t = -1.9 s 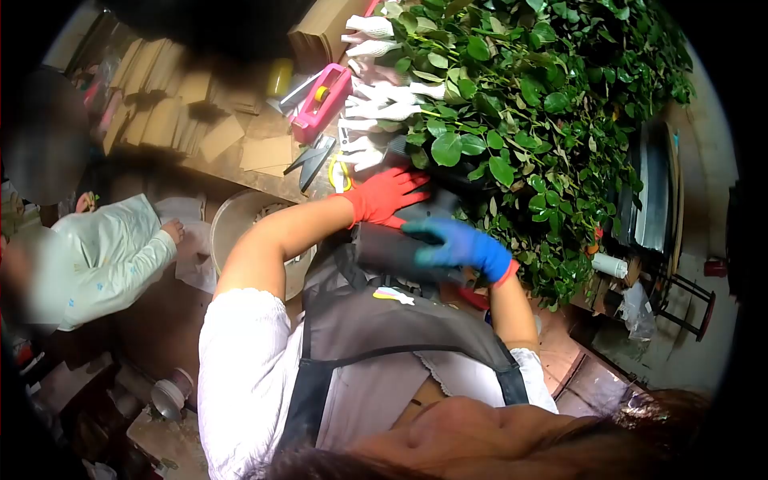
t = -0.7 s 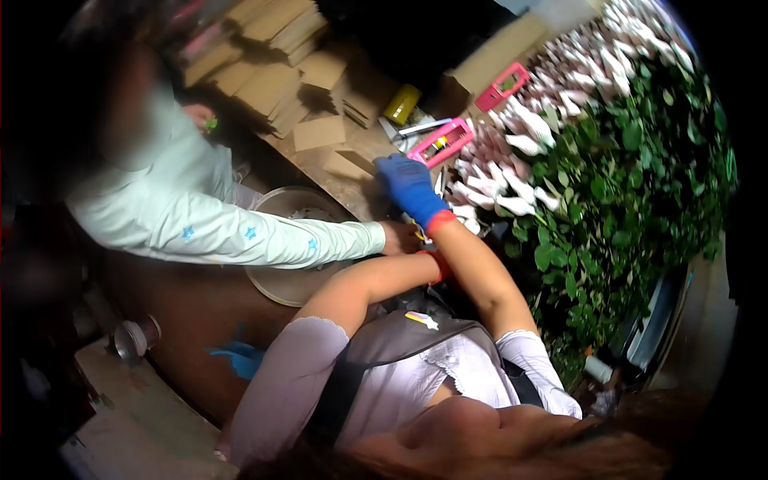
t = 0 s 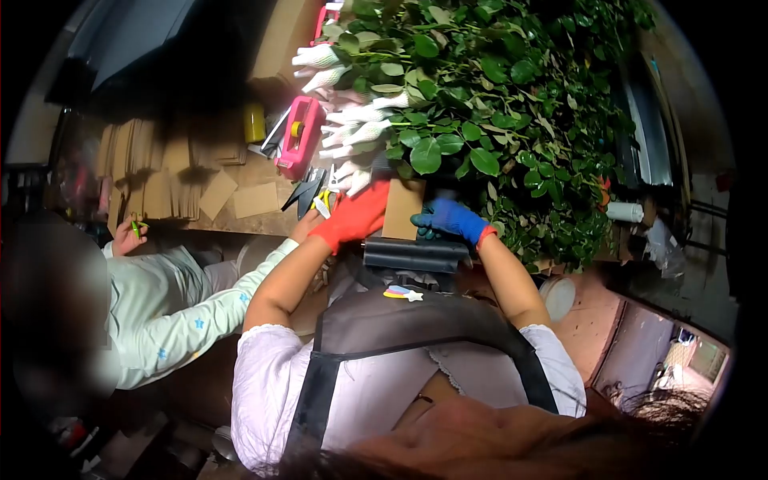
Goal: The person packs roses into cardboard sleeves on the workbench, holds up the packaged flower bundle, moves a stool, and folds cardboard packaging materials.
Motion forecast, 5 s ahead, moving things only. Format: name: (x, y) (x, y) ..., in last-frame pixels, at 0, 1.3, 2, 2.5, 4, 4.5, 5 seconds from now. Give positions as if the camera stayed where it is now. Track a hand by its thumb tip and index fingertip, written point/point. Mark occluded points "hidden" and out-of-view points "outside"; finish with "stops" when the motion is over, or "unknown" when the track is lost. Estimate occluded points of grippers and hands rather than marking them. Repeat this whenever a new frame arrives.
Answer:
black corrugated wrapping sheet: (420, 234) (438, 240) stops
long-stemmed rose: hidden (478, 155) (477, 104) (497, 125) (453, 237) (446, 239) (446, 239)
long-stemmed rose: hidden hidden hidden hidden hidden (491, 122) (489, 179)
left hand: (388, 217)/(398, 196) (391, 223)/(397, 215) (394, 222)/(400, 215) (393, 223)/(400, 216) (393, 239)/(393, 225) stops
right hand: (413, 220)/(424, 230) (543, 156)/(537, 132) (564, 128)/(581, 111) (572, 124)/(578, 96) (475, 237)/(476, 230) (549, 143)/(546, 124) (573, 220)/(576, 200)

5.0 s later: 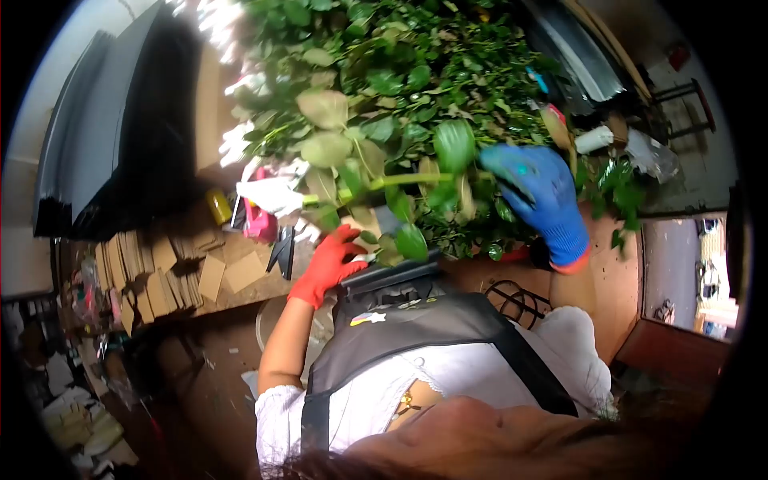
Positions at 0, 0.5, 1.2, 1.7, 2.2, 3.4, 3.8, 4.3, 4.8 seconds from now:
long-stemmed rose: (402, 180) (434, 236) (431, 229) (431, 229) (431, 229) hidden hidden hidden hidden
long-stemmed rose: hidden hidden hidden hidden (365, 104) (428, 223) (435, 220) hidden hidden
long-stemmed rose: hidden hidden hidden hidden hidden hidden (412, 127) (419, 171) (430, 208)
left hand: (362, 265)/(362, 250) (365, 265)/(355, 222) (361, 250)/(364, 234) (365, 253)/(365, 232) (363, 255)/(361, 242) (365, 250)/(359, 224) (365, 249)/(360, 231) (361, 235)/(354, 223) (362, 237)/(346, 210)
right hand: (504, 178)/(493, 158) (476, 238)/(477, 233) (459, 232)/(445, 212) (458, 210)/(446, 190) (422, 90)/(416, 74) (448, 217)/(438, 208) (449, 143)/(446, 126) (501, 160)/(494, 146) (470, 194)/(470, 187)

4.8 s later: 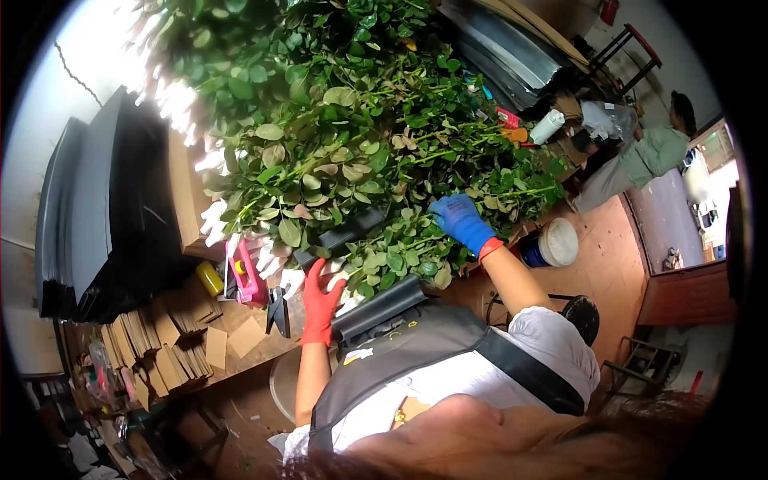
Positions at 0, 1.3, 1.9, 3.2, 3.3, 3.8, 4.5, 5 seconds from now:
long-stemmed rose: hidden (398, 206) (379, 240) (380, 231) (388, 228) (390, 228) (392, 238) (389, 242)
white foam net sleeves: hidden hidden hidden (331, 289) (331, 289) (331, 289) (339, 288) (318, 305)
red work glove: (319, 302) (321, 312) (322, 305) (312, 313) (310, 310) (319, 310) (318, 307) (309, 329)
left hand: (345, 283)/(324, 260) (342, 283)/(329, 266) (341, 281)/(328, 271) (313, 279)/(313, 277) (310, 275)/(310, 274) (312, 278)/(318, 282) (326, 275)/(327, 283) (322, 301)/(318, 307)
right hand: (435, 217)/(434, 211) (499, 160)/(484, 146) (357, 268)/(355, 248) (355, 260)/(357, 249) (354, 260)/(357, 250) (354, 258)/(354, 252) (355, 273)/(358, 254) (361, 284)/(356, 254)

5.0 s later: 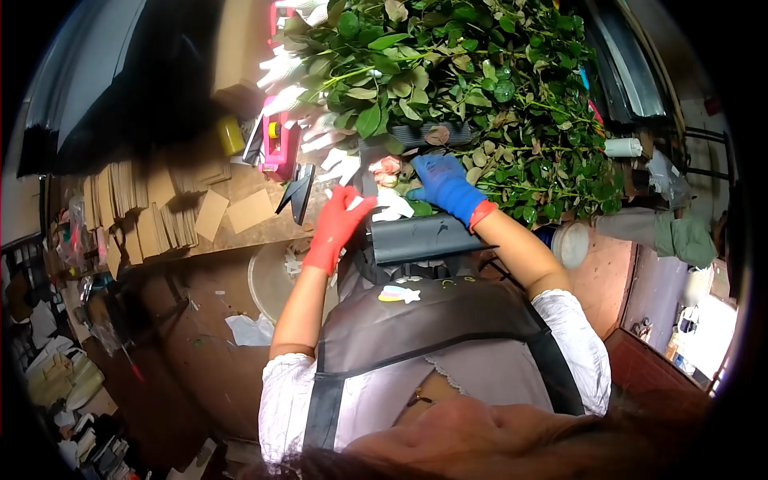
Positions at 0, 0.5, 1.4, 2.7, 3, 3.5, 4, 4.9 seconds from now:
white foam net sleeves: (358, 203) (344, 192) (355, 218) hidden hidden (335, 201) stops
red work glove: (337, 226) (312, 225) (325, 240) (282, 197) (292, 190) (368, 137) (268, 131) (243, 143)
left hand: (365, 199)/(355, 204) (347, 192)/(347, 196) (361, 214)/(355, 218) (222, 188)/(226, 166) (262, 178)/(258, 162) (295, 255)/(287, 226) (222, 151)/(221, 142) (360, 209)/(364, 193)
right hand: (411, 197)/(417, 163) (413, 193)/(418, 165) (414, 209)/(415, 163) (330, 290)/(325, 251) (314, 233)/(322, 216) (354, 104)/(355, 94) (374, 213)/(359, 184) (408, 213)/(410, 201)

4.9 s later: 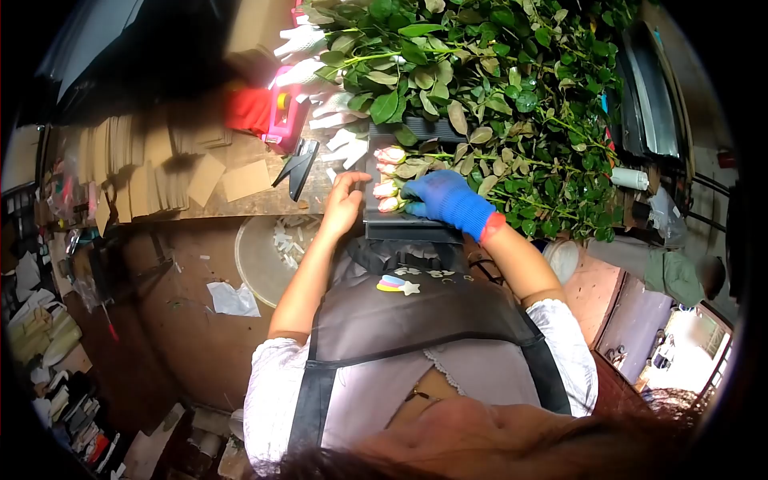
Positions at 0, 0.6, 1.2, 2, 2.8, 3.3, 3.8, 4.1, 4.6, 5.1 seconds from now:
black corrugated wrapping sheet: (413, 223) (413, 223) (413, 223) (413, 223) (413, 223) (413, 223) (415, 233) (428, 195) (418, 198) (404, 186)
long-stemmed rose: (462, 157) (462, 157) (462, 157) (462, 157) (472, 160) (468, 172) (467, 166) hidden hidden hidden
left hand: (360, 194)/(366, 179) (392, 211)/(382, 174) (394, 206)/(390, 184) (396, 184)/(389, 169) (397, 164)/(388, 158) (396, 167)/(388, 161) (395, 167)/(388, 163) (387, 166)/(385, 160) (413, 189)/(421, 158) (402, 178)/(411, 155)
right hand: (409, 207)/(412, 195) (407, 204)/(414, 193) (408, 195)/(410, 190) (403, 182)/(409, 174) (406, 173)/(409, 162) (406, 168)/(397, 149) (466, 261)/(468, 263) (496, 217)/(478, 201) (421, 195)/(426, 171) (323, 203)/(324, 189)

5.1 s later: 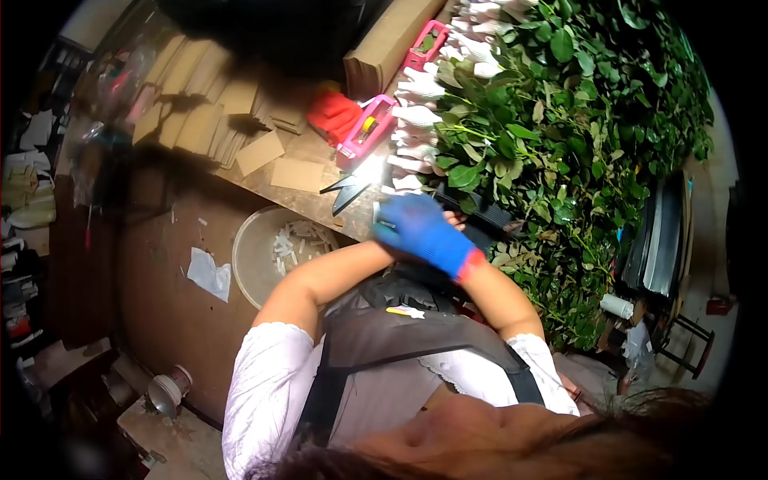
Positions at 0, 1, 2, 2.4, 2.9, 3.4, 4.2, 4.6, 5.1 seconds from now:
black corrugated wrapping sheet: (438, 246) (464, 243) (481, 258) stops
small brown cardboard piece: (296, 175) (445, 238) (447, 239) (450, 242) (449, 246) (449, 244) (460, 239) stops
long-stemmed rose: hidden hidden (516, 161) (537, 159) (561, 173) (551, 229) (495, 293) stops
long-stemmed rose: hidden hidden hidden hidden hidden hidden (539, 150) (578, 111) (584, 150)
left hand: (438, 238)/(455, 223) (444, 244)/(462, 230) (436, 251)/(445, 247) (442, 252)/(447, 248) (442, 253)/(448, 248) (436, 266)/(447, 241) (436, 271)/(445, 261) stops
right hand: (378, 230)/(383, 218) (446, 254)/(445, 257) (547, 172)/(555, 156) (567, 193)/(573, 170) (588, 194)/(602, 176) (604, 276)/(607, 257) (549, 190)/(555, 176) (602, 172)/(609, 158) (604, 189)/(612, 170)

